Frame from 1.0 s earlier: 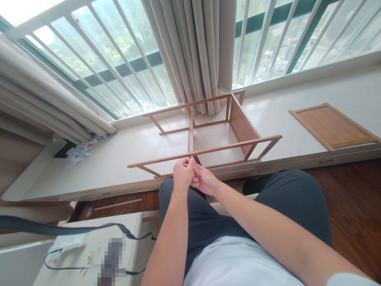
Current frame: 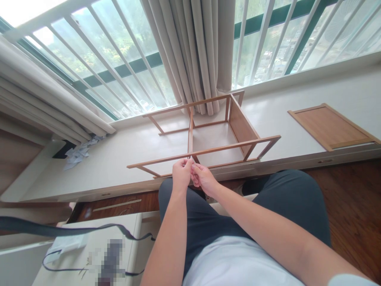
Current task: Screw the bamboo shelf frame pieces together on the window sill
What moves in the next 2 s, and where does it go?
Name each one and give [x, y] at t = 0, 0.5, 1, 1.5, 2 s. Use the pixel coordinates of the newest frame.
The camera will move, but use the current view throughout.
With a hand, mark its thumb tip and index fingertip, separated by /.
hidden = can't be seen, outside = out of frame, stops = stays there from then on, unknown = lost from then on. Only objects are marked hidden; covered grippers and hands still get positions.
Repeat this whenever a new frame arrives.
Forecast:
left hand: [193, 159]/[194, 165] [192, 160]/[195, 164] [193, 160]/[195, 164] [189, 166]/[188, 162] [198, 167]/[196, 161]

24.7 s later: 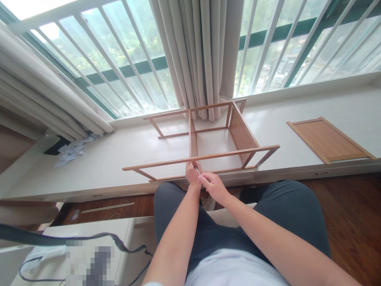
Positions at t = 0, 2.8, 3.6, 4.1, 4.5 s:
small metal screw: hidden hidden [106, 226] [194, 192] [198, 185]
right hand: [199, 177]/[199, 184] [239, 199]/[245, 195] [229, 192]/[240, 199] [213, 194]/[213, 197] [202, 182]/[202, 184]

